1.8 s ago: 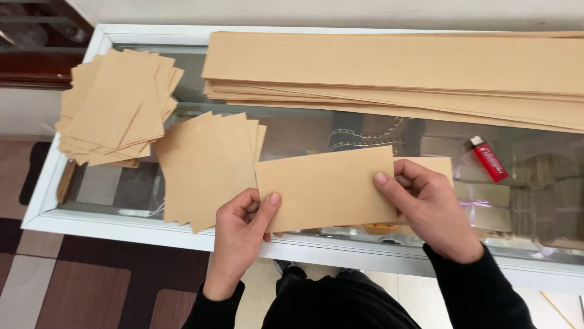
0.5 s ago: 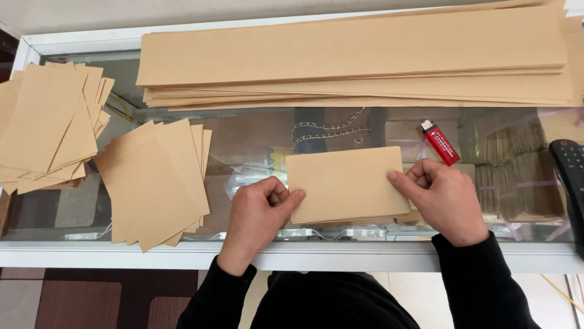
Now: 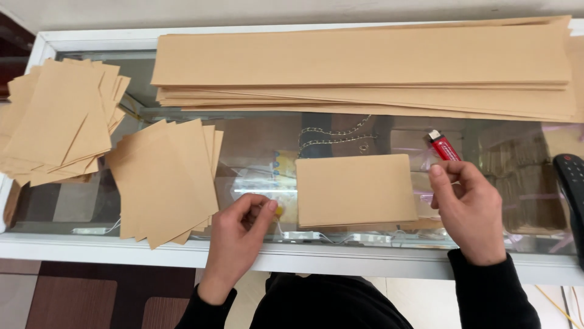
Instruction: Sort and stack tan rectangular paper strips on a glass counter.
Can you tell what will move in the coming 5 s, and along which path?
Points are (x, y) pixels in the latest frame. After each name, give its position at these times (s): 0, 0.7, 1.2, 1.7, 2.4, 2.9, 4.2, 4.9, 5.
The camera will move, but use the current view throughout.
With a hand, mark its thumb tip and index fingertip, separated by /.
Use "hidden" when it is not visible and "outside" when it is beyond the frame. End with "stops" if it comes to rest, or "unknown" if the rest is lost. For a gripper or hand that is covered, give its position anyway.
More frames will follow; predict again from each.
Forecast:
tan rectangular paper strip: (160, 183) (160, 183) (139, 190) (184, 221) (336, 181) (356, 186) stops
left hand: (274, 204)/(274, 213) (199, 233)/(180, 199) (151, 240)/(156, 232) (101, 235)/(106, 229) (282, 192)/(275, 207) (309, 192)/(292, 206) (315, 203)/(299, 179) (182, 221)/(168, 195) (194, 226)/(175, 189)
right hand: (434, 169)/(436, 175) (208, 221)/(204, 196) (221, 203)/(219, 152) (234, 208)/(228, 200) (394, 174)/(403, 190) (405, 182)/(420, 202) (413, 195)/(407, 182) (286, 179)/(281, 159) (243, 195)/(235, 162)

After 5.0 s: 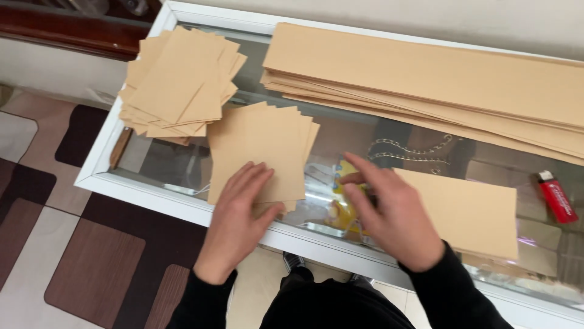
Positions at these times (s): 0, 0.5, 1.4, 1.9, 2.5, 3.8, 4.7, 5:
tan rectangular paper strip: (251, 155) (275, 154) (296, 195) (444, 205) (450, 213) (461, 220) stops
left hand: (282, 207)/(272, 168) (281, 200)/(283, 178) (245, 189)/(248, 198) (384, 199)/(371, 211) (399, 202)/(379, 215) (414, 207)/(380, 169) (418, 245)/(463, 172) (436, 257)/(449, 160)
right hand: (347, 190)/(344, 156) (313, 156)/(321, 117) (347, 191)/(336, 187) (509, 206)/(515, 226) (520, 215)/(521, 226) (572, 236)/(528, 212) (458, 258)/(474, 180) (481, 275)/(511, 176)

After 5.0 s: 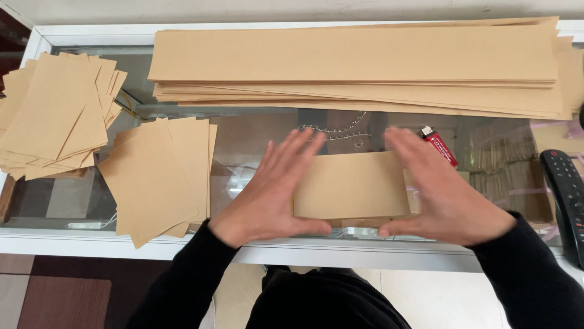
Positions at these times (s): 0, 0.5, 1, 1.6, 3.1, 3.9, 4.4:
tan rectangular paper strip: (171, 173) (171, 173) (171, 173) (171, 173) (316, 168) (362, 187) (360, 188)
left hand: (333, 233)/(324, 136) (291, 192)/(275, 160) (281, 192)/(266, 162) (184, 235)/(165, 193) (248, 178)/(253, 182) (310, 192)/(296, 207) (311, 194)/(295, 207)
right hand: (380, 237)/(385, 137) (445, 175)/(426, 151) (450, 167)/(427, 145) (197, 215)/(195, 194) (379, 158)/(384, 173) (408, 178)/(423, 197) (402, 179)/(421, 195)

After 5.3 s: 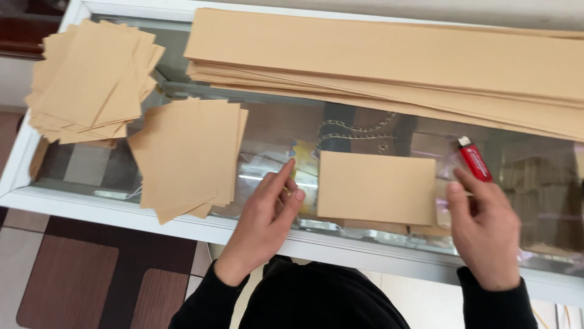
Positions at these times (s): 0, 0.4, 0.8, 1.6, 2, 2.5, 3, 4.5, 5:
tan rectangular paper strip: (197, 153) (197, 153) (197, 153) (220, 176) (249, 177) (356, 165) (387, 184) (384, 186) (373, 186)
left hand: (300, 194)/(295, 161) (204, 203)/(193, 169) (203, 209)/(202, 170) (148, 195)/(142, 181) (189, 175)/(197, 173) (292, 168)/(292, 174) (333, 183)/(317, 196) (340, 203)/(323, 176) (223, 194)/(217, 165)
right hand: (454, 188)/(456, 172) (311, 175)/(306, 159) (209, 197)/(216, 173) (305, 134)/(279, 115) (309, 164)/(304, 176) (415, 163)/(414, 173) (435, 186)/(450, 209) (438, 199)/(436, 184) (367, 171)/(363, 156)

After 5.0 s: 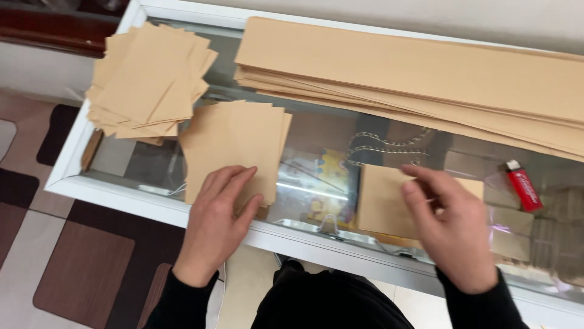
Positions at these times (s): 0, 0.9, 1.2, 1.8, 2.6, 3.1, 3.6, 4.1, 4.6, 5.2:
tan rectangular paper strip: (222, 157) (234, 195) (241, 184) (322, 191) (429, 205) (426, 205) (425, 205) (424, 206) (413, 212) (413, 212)
left hand: (258, 198)/(254, 168) (196, 196)/(204, 184) (172, 173)/(181, 163) (258, 182)/(259, 179) (368, 199)/(349, 211) (368, 200)/(348, 210) (366, 201)/(345, 210) (367, 215)/(358, 199) (314, 203)/(313, 176) (252, 208)/(254, 174)
right hand: (407, 187)/(402, 172) (322, 140)/(298, 133) (294, 179)/(294, 182) (384, 186)/(376, 183) (478, 210)/(490, 233) (471, 211)/(484, 234) (464, 211)/(482, 233) (481, 218)/(471, 223) (464, 189)/(459, 177) (274, 185)/(276, 163)

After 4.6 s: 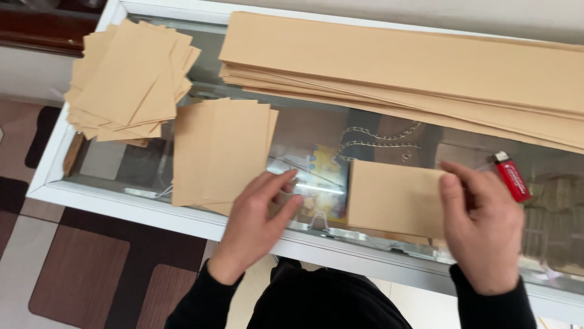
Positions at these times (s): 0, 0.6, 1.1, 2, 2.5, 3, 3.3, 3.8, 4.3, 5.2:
tan rectangular paper strip: (235, 152) (235, 152) (230, 156) (252, 184) (356, 176) (416, 193) (412, 196) stops
left hand: (300, 199)/(299, 172) (239, 207)/(239, 173) (243, 207)/(242, 176) (200, 186)/(201, 184) (288, 180)/(286, 191) (356, 190)/(335, 203) (356, 193)/(336, 205) (355, 193)/(334, 204) (347, 192)/(340, 180) (251, 198)/(240, 161)
right hand: (448, 177)/(443, 166) (259, 182)/(262, 160) (267, 168)/(268, 151) (307, 170)/(297, 158) (417, 170)/(408, 177) (464, 194)/(480, 220) (458, 196)/(474, 221) (453, 197)/(469, 222) (482, 203)/(468, 206) (361, 183)/(353, 167)

